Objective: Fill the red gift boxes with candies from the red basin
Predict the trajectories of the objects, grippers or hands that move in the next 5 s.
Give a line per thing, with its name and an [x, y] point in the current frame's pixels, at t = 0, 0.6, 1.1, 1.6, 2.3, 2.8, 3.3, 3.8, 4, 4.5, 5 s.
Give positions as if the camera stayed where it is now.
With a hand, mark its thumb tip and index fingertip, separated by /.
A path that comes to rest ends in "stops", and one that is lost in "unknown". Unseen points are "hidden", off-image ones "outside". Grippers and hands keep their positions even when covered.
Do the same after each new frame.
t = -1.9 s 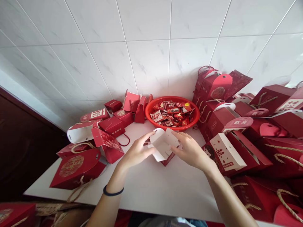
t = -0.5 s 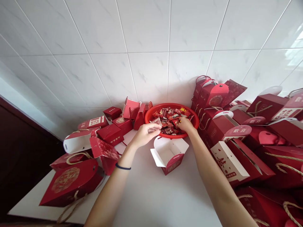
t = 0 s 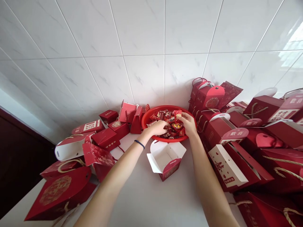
bunch of red-wrapped candies: [178, 115] [183, 113] [184, 113] [183, 114] [182, 115] [187, 116] stops
left hand: [165, 130]/[171, 129] [163, 129]/[169, 124] [160, 122]/[165, 123] [168, 131]/[168, 127] [166, 112]/[165, 118] [177, 117]/[177, 121] [169, 138]/[172, 134] [170, 121]/[170, 120] [171, 125]/[175, 126] [174, 122]/[176, 122] [167, 137]/[172, 137]
right hand: [177, 116]/[178, 115] [183, 113]/[184, 114] [184, 114]/[184, 114] [183, 114]/[184, 114] [180, 115]/[184, 117] [184, 112]/[185, 112] stops

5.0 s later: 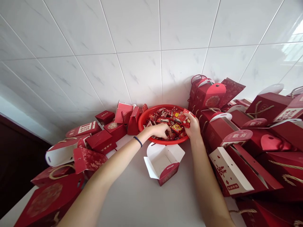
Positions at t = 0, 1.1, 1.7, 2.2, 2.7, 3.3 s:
small red gift box with white interior: [164, 163] [166, 165] [165, 165] [165, 165] [165, 174] [167, 172]
bunch of red-wrapped candies: [185, 118] [168, 146] [159, 171] [159, 171] [159, 171] hidden
left hand: [165, 139]/[171, 139] [149, 164]/[153, 155] [145, 166]/[153, 153] [146, 176]/[154, 155] [156, 175]/[163, 152] [160, 170]/[166, 151]
right hand: [183, 113]/[184, 113] [160, 147]/[164, 144] [160, 144]/[160, 144] [175, 161]/[181, 146] [170, 189]/[169, 173] [173, 184]/[171, 186]

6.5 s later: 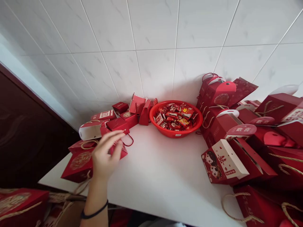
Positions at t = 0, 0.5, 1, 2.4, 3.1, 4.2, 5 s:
red gift box with red cord handles: [118, 125] [118, 125] [118, 127] [154, 145] [161, 155] [165, 154] [167, 157]
left hand: [118, 142]/[125, 136] [104, 138]/[112, 131] [137, 119]/[136, 111] [153, 130]/[157, 135] [167, 144]/[159, 153] [159, 159]/[153, 152] [162, 165]/[161, 144]

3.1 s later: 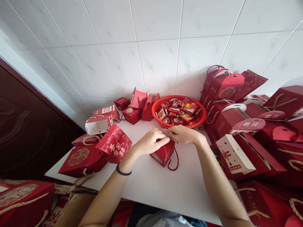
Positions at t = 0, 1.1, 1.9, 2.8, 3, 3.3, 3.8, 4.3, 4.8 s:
red gift box with red cord handles: [163, 150] [167, 149] [169, 152] [175, 150] [175, 146] [173, 147] stops
yellow and red candy packet: [187, 117] [187, 117] [187, 117] [187, 117] [187, 117] [187, 117] [183, 113] [193, 105] [195, 105]
left hand: [170, 139]/[162, 148] [162, 153]/[156, 147] [165, 159]/[164, 139] [169, 157]/[170, 134] [169, 153]/[170, 134] [169, 153]/[169, 134] [166, 131]/[168, 123] [178, 128]/[184, 124] [179, 116]/[180, 114]
right hand: [169, 135]/[173, 140] [176, 132]/[174, 137] [183, 150]/[168, 138] [181, 155]/[181, 132] [180, 144]/[184, 130] [183, 116]/[184, 113] [179, 115]/[184, 112] [192, 103]/[195, 102] [194, 102]/[195, 101]

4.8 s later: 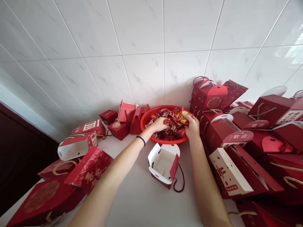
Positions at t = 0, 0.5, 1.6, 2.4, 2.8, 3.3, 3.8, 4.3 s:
left hand: [170, 129]/[170, 126] [170, 118]/[171, 119] [174, 137]/[176, 140] [167, 130]/[170, 128] [171, 123]/[165, 126] [171, 118]/[164, 123] [169, 122]/[163, 123] [165, 122]/[162, 122]

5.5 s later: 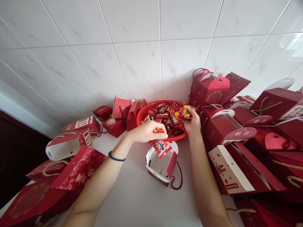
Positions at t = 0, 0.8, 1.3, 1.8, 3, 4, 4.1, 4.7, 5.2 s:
red gift box with red cord handles: [162, 165] [162, 165] [162, 165] [162, 165] [162, 165] [161, 172] stops
yellow and red candy packet: [187, 113] [186, 113] [187, 114] [187, 113] [186, 114] [161, 155] [159, 161] [158, 172] hidden
red and white candy packet: [162, 147] [162, 169] [162, 169] [162, 169] [162, 169] [162, 169] hidden hidden hidden
left hand: [168, 137]/[164, 139] [160, 148]/[165, 144] [157, 141]/[162, 137] [146, 126]/[155, 129] [147, 123]/[153, 116] [145, 164]/[151, 157] unknown
right hand: [186, 108]/[186, 108] [186, 109]/[186, 108] [187, 109]/[187, 109] [187, 109]/[187, 109] [187, 110]/[188, 109] [157, 151]/[155, 147] [159, 156]/[158, 155] [169, 170]/[167, 151] [167, 167]/[169, 151]

